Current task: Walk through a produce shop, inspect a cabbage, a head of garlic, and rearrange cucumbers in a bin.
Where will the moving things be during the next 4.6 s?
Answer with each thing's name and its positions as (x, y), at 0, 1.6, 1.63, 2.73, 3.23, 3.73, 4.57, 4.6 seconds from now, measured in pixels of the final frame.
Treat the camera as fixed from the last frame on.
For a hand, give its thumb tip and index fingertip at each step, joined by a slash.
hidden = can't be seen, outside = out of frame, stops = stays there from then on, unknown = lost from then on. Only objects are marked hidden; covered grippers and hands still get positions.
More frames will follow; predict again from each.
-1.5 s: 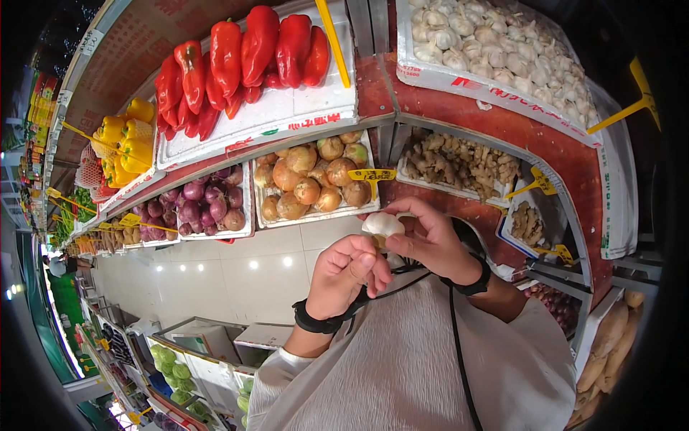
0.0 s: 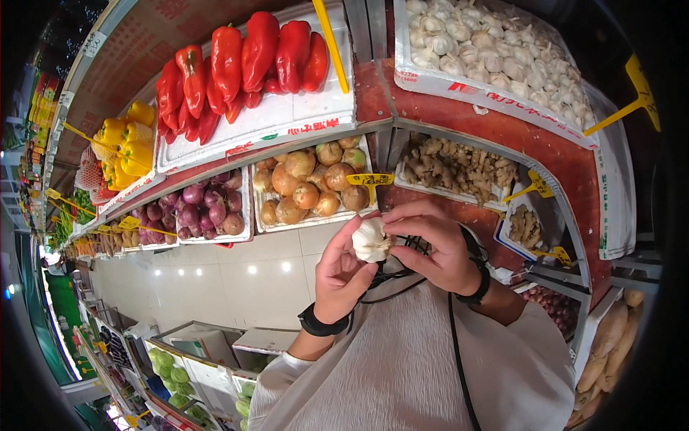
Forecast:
white garlic bulb: (370, 240) (474, 44) (472, 44) (463, 47) stops
white garlic bulb: hidden hidden hidden (486, 62) (501, 49) (390, 229) (375, 242) (376, 242)
left hand: (375, 267)/(357, 216) (337, 250)/(337, 246) (337, 250)/(337, 247) unknown
right hand: (396, 254)/(391, 226) (465, 59)/(468, 35) (467, 57)/(469, 35) (493, 66)/(488, 53) (509, 52)/(512, 51) (414, 215)/(401, 212) (382, 270)/(376, 230) (383, 270)/(378, 230)

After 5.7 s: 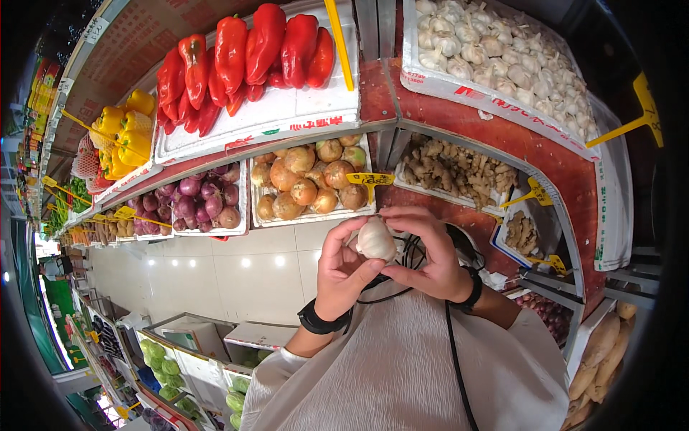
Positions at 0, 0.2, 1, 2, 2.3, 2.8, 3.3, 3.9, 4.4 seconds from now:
white garlic bulb: (376, 239) (376, 239) (370, 244) (387, 246) (388, 241) (385, 243) (512, 74) (503, 66) (504, 66)
left hand: (380, 264)/(362, 218) (380, 264)/(360, 217) (368, 255)/(362, 223) (375, 266)/(375, 228) (378, 263)/(369, 225) (381, 263)/(366, 231) (369, 251)/(369, 231) (362, 249)/(364, 238) (359, 246)/(367, 240)
right hand: (385, 271)/(391, 223) (387, 266)/(389, 225) (386, 267)/(385, 210) (399, 259)/(393, 228) (397, 264)/(402, 212) (395, 268)/(390, 234) (501, 95)/(509, 67) (503, 68)/(505, 63) (471, 64)/(474, 44)

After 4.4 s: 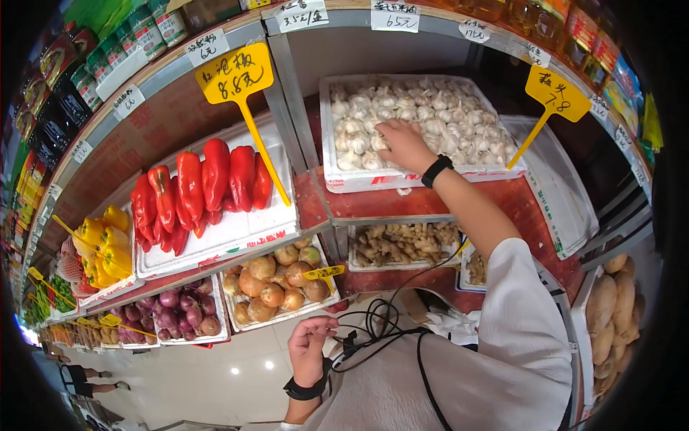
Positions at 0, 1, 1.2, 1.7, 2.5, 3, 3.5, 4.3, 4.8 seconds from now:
left hand: (322, 327)/(327, 321) (323, 325)/(327, 320) (330, 323)/(334, 315) (355, 337)/(356, 326) (366, 419)/(362, 408) outside/(367, 428) (365, 423)/(365, 419) (332, 395)/(334, 391) (333, 407)/(334, 403)
right hand: (383, 150)/(382, 130) (427, 146)/(426, 131) (402, 223)/(393, 198) (393, 360)/(368, 354) (369, 415)/(357, 411) outside (365, 416)/(361, 416) (330, 388)/(331, 385) (291, 422)/(290, 419)

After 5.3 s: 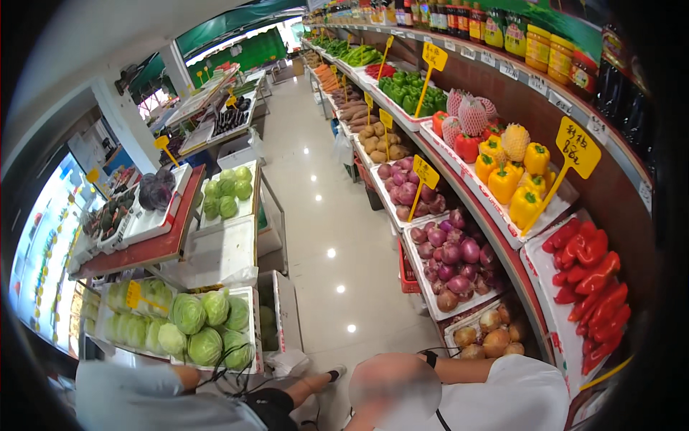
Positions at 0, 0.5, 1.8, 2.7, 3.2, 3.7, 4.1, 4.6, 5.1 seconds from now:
left hand: (388, 403)/(391, 401) (385, 346)/(390, 352) (294, 204)/(296, 205) (284, 161)/(288, 158) (279, 140)/(278, 138) (280, 134)/(281, 137) (278, 125)/(280, 128) (275, 114)/(277, 117) (269, 106)/(271, 109)
right hand: (361, 383)/(355, 380) (371, 329)/(367, 329) (360, 212)/(363, 217) (352, 170)/(356, 177) (343, 152)/(342, 155) (329, 127)/(330, 133) (320, 115)/(323, 121) (312, 106)/(317, 112) (320, 114)/(324, 121)

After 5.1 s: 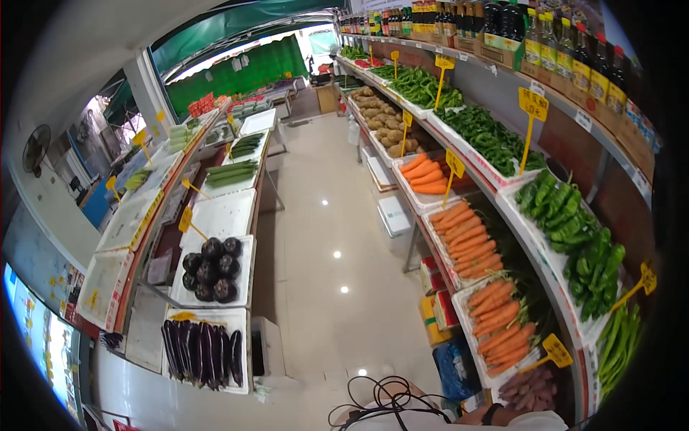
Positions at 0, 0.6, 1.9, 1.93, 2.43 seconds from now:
left hand: outside (300, 363)/(304, 366) (303, 181)/(305, 185) (304, 177)/(306, 181) (308, 140)/(309, 144)
right hand: (452, 426)/(451, 420) (406, 335)/(402, 335) (343, 125)/(345, 124) (341, 117)/(342, 116) (333, 64)/(334, 62)

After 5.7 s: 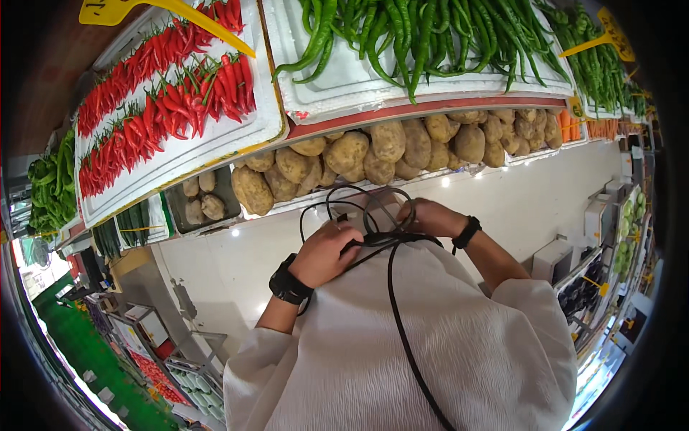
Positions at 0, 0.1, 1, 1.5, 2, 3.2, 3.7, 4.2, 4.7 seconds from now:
left hand: (355, 249)/(358, 239) (355, 253)/(357, 245) (351, 260)/(356, 251) (343, 251)/(345, 239) (351, 257)/(356, 246) (329, 232)/(333, 228) (319, 218)/(323, 214) (320, 224)/(324, 222) (293, 240)/(291, 216)
right hand: (406, 227)/(399, 224) (413, 220)/(407, 216) (501, 151)/(502, 148) (578, 161)/(580, 161) (476, 248)/(482, 233) unknown

